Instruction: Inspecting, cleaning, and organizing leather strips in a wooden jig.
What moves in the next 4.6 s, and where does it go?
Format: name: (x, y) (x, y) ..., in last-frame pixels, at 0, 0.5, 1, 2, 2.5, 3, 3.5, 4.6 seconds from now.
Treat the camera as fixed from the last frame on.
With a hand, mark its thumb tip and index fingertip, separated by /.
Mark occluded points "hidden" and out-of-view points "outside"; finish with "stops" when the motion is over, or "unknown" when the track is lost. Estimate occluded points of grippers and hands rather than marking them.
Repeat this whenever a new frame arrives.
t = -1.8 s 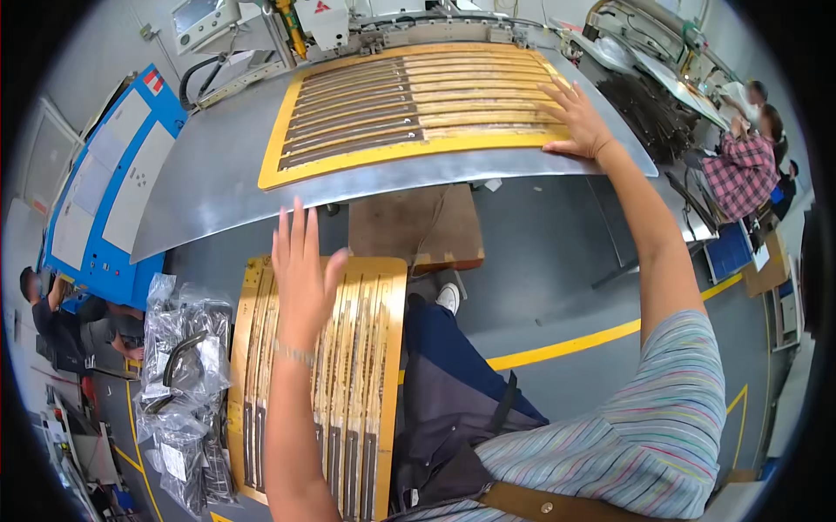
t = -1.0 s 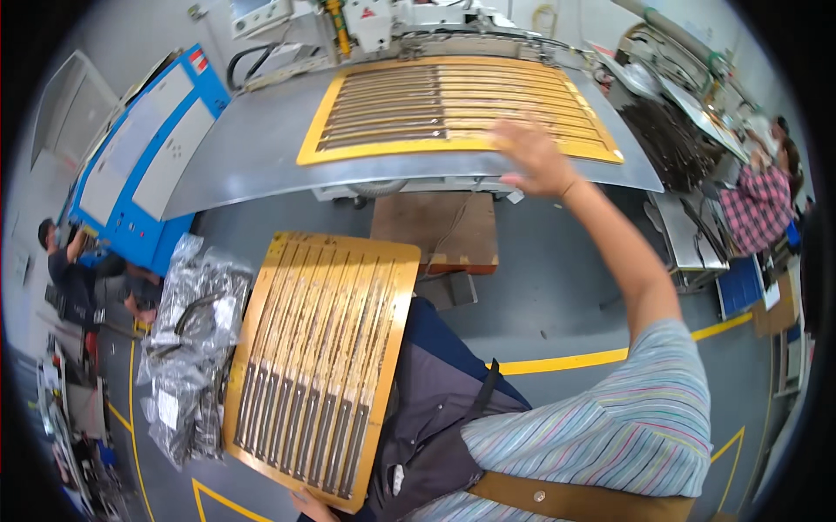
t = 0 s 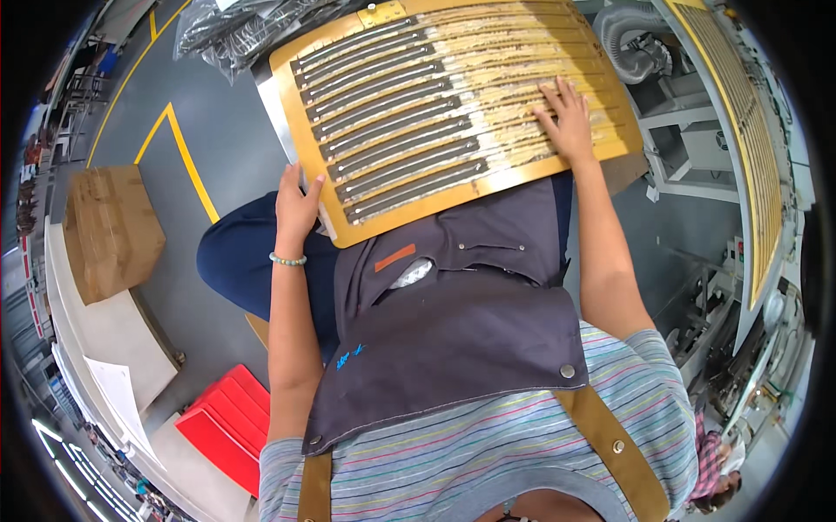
yellow slotted jig board: (451, 107) (448, 90) stops
bunch of dark zipper strips: (385, 115) (385, 115) (415, 162) (418, 166) (424, 160) (422, 145) (415, 128) (404, 95)
left hand: (318, 177)/(295, 160) (360, 215)/(351, 207) (350, 195)/(348, 182) (353, 188)/(350, 184) (347, 181)/(340, 180) (343, 157)/(333, 157) (343, 132)/(338, 132) (339, 94)/(339, 94)
right hand: (534, 110)/(543, 85) (385, 208)/(368, 183) (371, 190)/(369, 177) (375, 194)/(363, 167) (365, 188)/(355, 159) (364, 157)/(358, 141) (365, 142)/(348, 121) (359, 104)/(347, 83)

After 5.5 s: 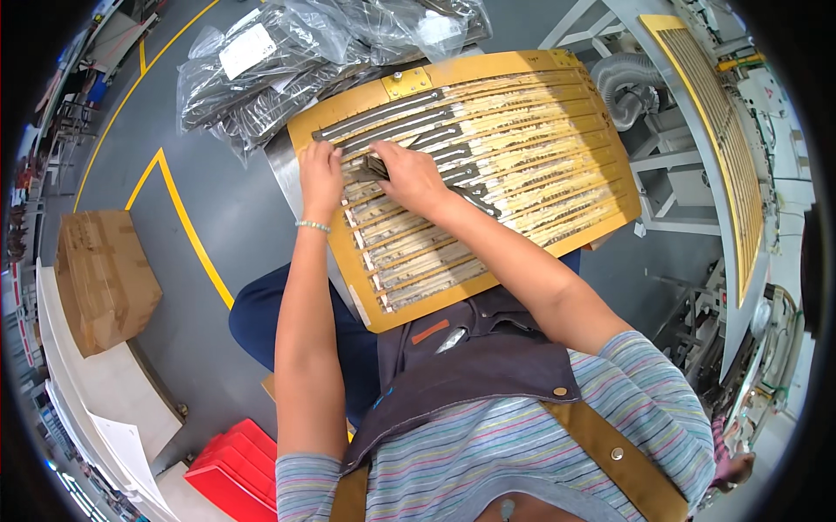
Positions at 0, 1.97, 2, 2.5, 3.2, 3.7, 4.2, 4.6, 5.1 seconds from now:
bunch of dark zipper strips: (425, 163) (329, 373) (323, 368) hidden hidden hidden hidden hidden hidden
bundle of olive zipper strips: hidden hidden hidden outside outside outside outside (551, 153) (541, 172)
left hand: (342, 152)/(335, 156) (340, 390)/(337, 389) (336, 389)/(333, 389) (193, 277)/(189, 265) (329, 127)/(334, 119) (320, 151)/(324, 143) (325, 170)/(334, 161) (362, 216)/(370, 207) (376, 243)/(381, 235)
right hand: (381, 179)/(374, 153) (477, 226)/(466, 210) (477, 228)/(465, 212) (373, 43)/(373, 38) (307, 10)/outside (328, 2)/outside outside (549, 94)/(532, 100) (548, 201)/(542, 194)

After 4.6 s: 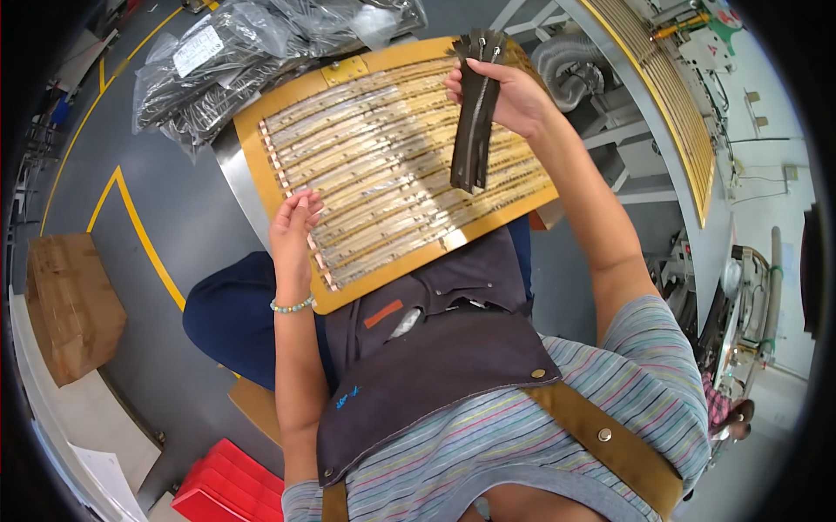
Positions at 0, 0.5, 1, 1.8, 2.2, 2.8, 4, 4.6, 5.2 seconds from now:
bundle of olive zipper strips: (475, 111) (473, 139) (478, 152) stops
olive zipper strip: hidden hidden hidden (421, 275) (396, 284) (390, 262) (372, 257) (375, 255) (382, 252)
left hand: (301, 198)/(309, 191) (317, 225)/(322, 219) (294, 249)/(295, 241) (432, 288)/(423, 241) (344, 310)/(342, 309) (397, 268)/(389, 241) (323, 280)/(319, 285) (326, 273)/(283, 258) (324, 273)/(289, 255)
right hand: (471, 60)/(456, 68) (486, 170)/(480, 165) (500, 201)/(508, 186) (431, 274)/(420, 269) (447, 266)/(449, 271) (423, 252)/(424, 250) (405, 239)/(413, 239) (408, 238)/(418, 238) (424, 231)/(432, 226)

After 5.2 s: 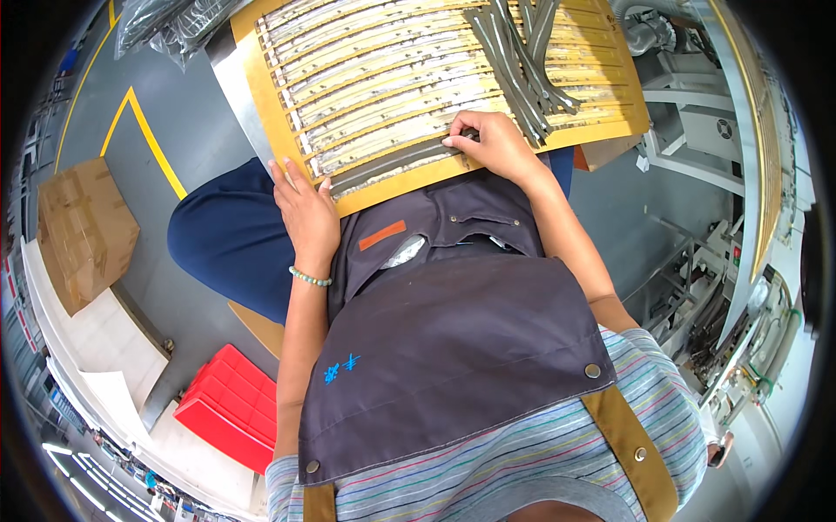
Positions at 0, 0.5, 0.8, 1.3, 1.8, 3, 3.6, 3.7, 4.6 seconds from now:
olive zipper strip: hidden hidden hidden hidden (515, 85) (495, 95) (399, 178) (405, 178) (384, 138)
right hand: (447, 143)/(458, 139) (448, 143)/(459, 137) (446, 142)/(457, 137) (446, 142)/(458, 128) (527, 135)/(547, 117) (502, 121)/(499, 118) (417, 165)/(403, 163) (418, 176)/(412, 169) (448, 118)/(455, 123)

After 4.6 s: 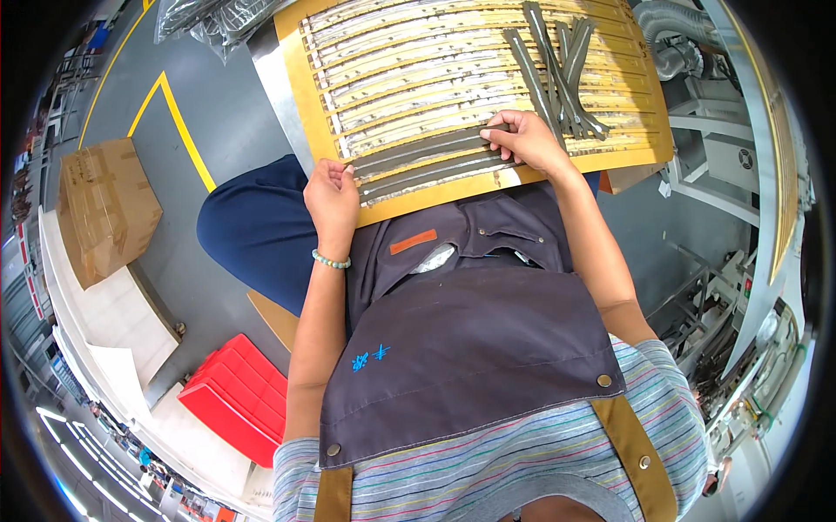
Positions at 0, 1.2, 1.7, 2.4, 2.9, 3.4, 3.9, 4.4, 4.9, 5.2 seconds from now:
olive zipper strip: (421, 149) (422, 148) (424, 146) (403, 155) (428, 148) stops
olive zipper strip: (533, 81) (533, 81) (533, 81) (543, 94) (535, 77) (494, 123) (430, 175) (412, 123) stops
left hand: (347, 167)/(341, 173) (350, 162)/(301, 153) (351, 158)/(302, 147) (479, 165)/(496, 137) (391, 191)/(406, 158) (471, 190)/(473, 133) (371, 195)/(366, 197) (340, 144)/(337, 146) (341, 145)/(335, 148) (348, 141)/(296, 133)
right hand: (483, 135)/(490, 140) (481, 130)/(489, 129) (481, 127)/(501, 118) (562, 132)/(575, 124) (544, 114)/(553, 112) (500, 146)/(505, 142) (493, 168)/(498, 171) (478, 113)/(486, 116) (474, 106)/(479, 108) (475, 108)/(482, 106)

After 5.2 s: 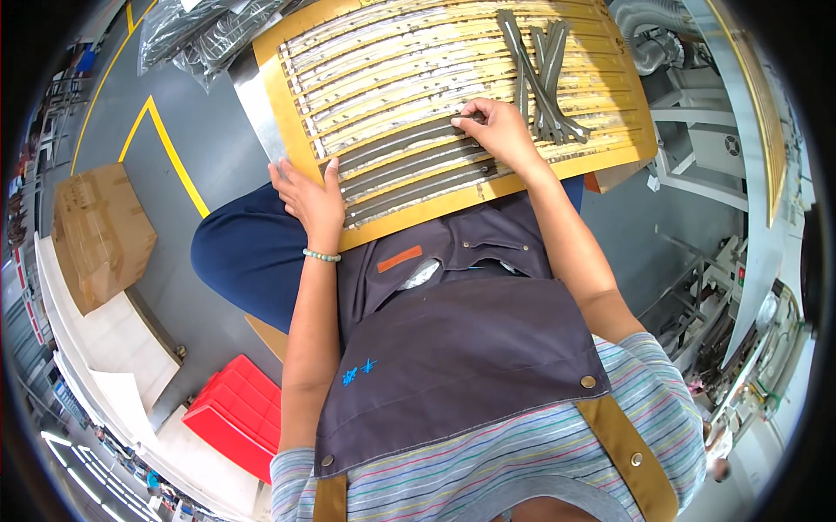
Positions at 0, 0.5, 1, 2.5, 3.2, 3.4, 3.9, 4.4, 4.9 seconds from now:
olive zipper strip: (521, 91) (521, 91) (521, 91) (527, 99) (437, 171) (426, 166) (406, 165) (387, 119) (386, 121)
right hand: (454, 122)/(462, 119) (456, 121)/(466, 117) (452, 123)/(464, 113) (527, 128)/(535, 135) (468, 154)/(448, 158) (459, 121)/(432, 149) (456, 146)/(452, 147) (443, 99)/(452, 103) (442, 100)/(452, 105)

